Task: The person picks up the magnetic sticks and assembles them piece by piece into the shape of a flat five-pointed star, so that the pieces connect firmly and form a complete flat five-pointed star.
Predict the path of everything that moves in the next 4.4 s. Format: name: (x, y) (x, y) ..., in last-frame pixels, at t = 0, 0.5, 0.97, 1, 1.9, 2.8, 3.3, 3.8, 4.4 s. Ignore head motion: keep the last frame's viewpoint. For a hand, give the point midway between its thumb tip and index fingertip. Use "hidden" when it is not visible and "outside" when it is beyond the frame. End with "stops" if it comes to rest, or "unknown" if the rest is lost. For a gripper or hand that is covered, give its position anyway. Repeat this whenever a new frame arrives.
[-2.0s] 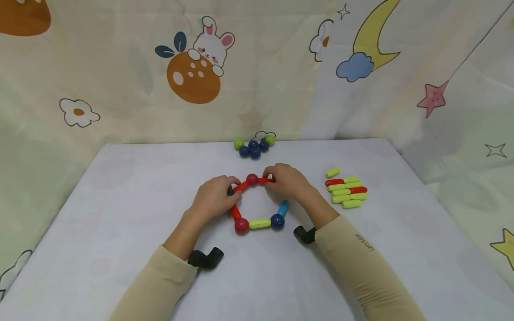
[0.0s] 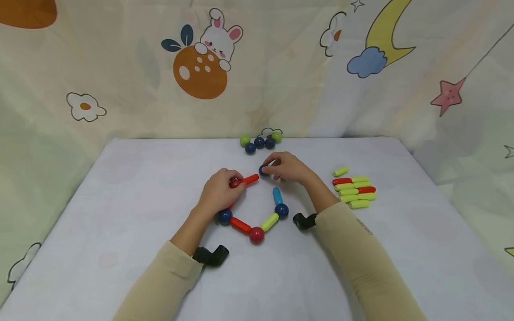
magnetic stick and ball frame: (252, 210) (252, 207) (252, 208) (252, 208) (260, 197) (262, 196) (263, 199) (257, 196) (255, 194)
dark blue magnetic ball: (263, 170) (263, 175) (262, 175) (262, 175) (262, 173) (258, 173) (250, 176) (246, 173) (242, 173)
right hand: (265, 168) (271, 175) (278, 201) (278, 202) (282, 187) (282, 179) (283, 176) (306, 168) (339, 170)

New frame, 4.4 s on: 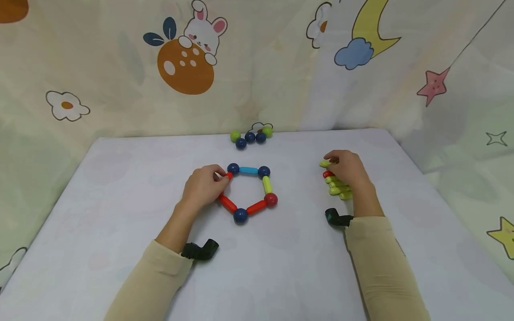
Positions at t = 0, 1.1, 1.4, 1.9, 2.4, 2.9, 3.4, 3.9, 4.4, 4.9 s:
lime green magnetic stick: (328, 163) (279, 168) stops
red magnetic stick: (328, 174) (328, 174) (328, 174) (328, 174) (328, 174) (328, 173) hidden hidden hidden (313, 174)
right hand: (329, 163) (280, 169) (277, 170) (283, 170) (321, 159) (328, 175) (326, 167) (318, 154) (309, 167) (308, 178)

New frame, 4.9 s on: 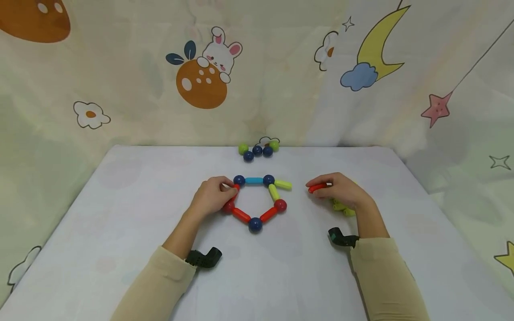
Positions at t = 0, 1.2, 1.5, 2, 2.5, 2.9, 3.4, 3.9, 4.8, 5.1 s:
red magnetic stick: (318, 187) (300, 197) (297, 196) (293, 197) stops
dark blue magnetic ball: (267, 152) (267, 152) (267, 152) (267, 152) (267, 152) (267, 152) (267, 152) (268, 151) (274, 157) (284, 164)
right hand: (313, 190) (299, 196) (298, 196) (295, 194) (297, 190) (300, 180) (285, 155) (269, 152) (275, 158) (286, 163)

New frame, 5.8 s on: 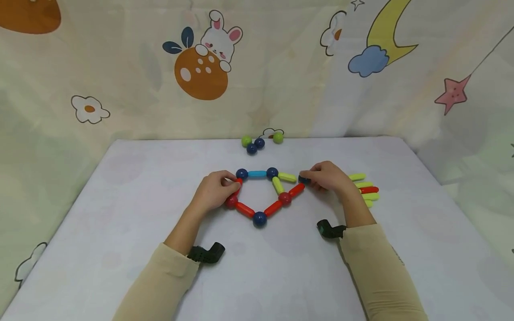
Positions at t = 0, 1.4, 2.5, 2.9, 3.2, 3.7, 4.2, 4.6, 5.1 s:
dark blue magnetic ball: (242, 174) (242, 174) (237, 178) (237, 185) (236, 193) (236, 207) stops
lime green magnetic stick: (288, 177) (288, 177) (279, 166) (273, 166) (266, 167) (255, 169) stops
red magnetic stick: (296, 190) (296, 190) (289, 174) (285, 174) (279, 172) (270, 170) stops
dark blue magnetic ball: (304, 178) (302, 178) (292, 162) (286, 161) (277, 160) (263, 159) stops
right hand: (307, 177) (304, 182) (295, 171) (288, 179) (284, 178) (280, 176) (282, 172) (321, 157) (351, 168)

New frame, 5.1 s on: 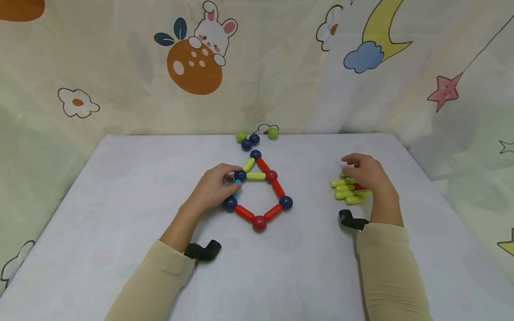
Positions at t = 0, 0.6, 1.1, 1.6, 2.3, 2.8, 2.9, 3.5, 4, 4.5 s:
lime green magnetic stick: (349, 172) (344, 167) (325, 160) (298, 167) (286, 175) stops
right hand: (345, 164) (343, 166) (323, 159) (295, 168) (283, 176) (284, 177) (284, 177) (303, 170) (338, 175) (337, 184)

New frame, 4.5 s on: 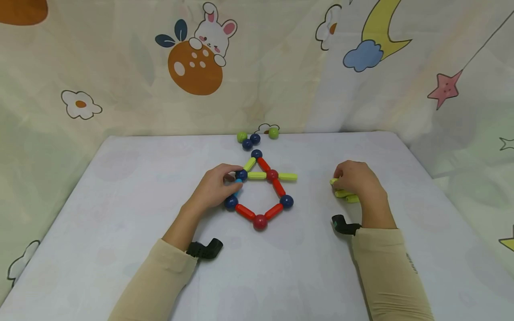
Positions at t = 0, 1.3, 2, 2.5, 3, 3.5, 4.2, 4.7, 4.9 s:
lime green magnetic stick: (337, 181) (318, 170) (301, 186) (297, 189) stops
right hand: (338, 183) (316, 170) (298, 190) (298, 189) (303, 183) (296, 156) (274, 136) (271, 128) (270, 131)

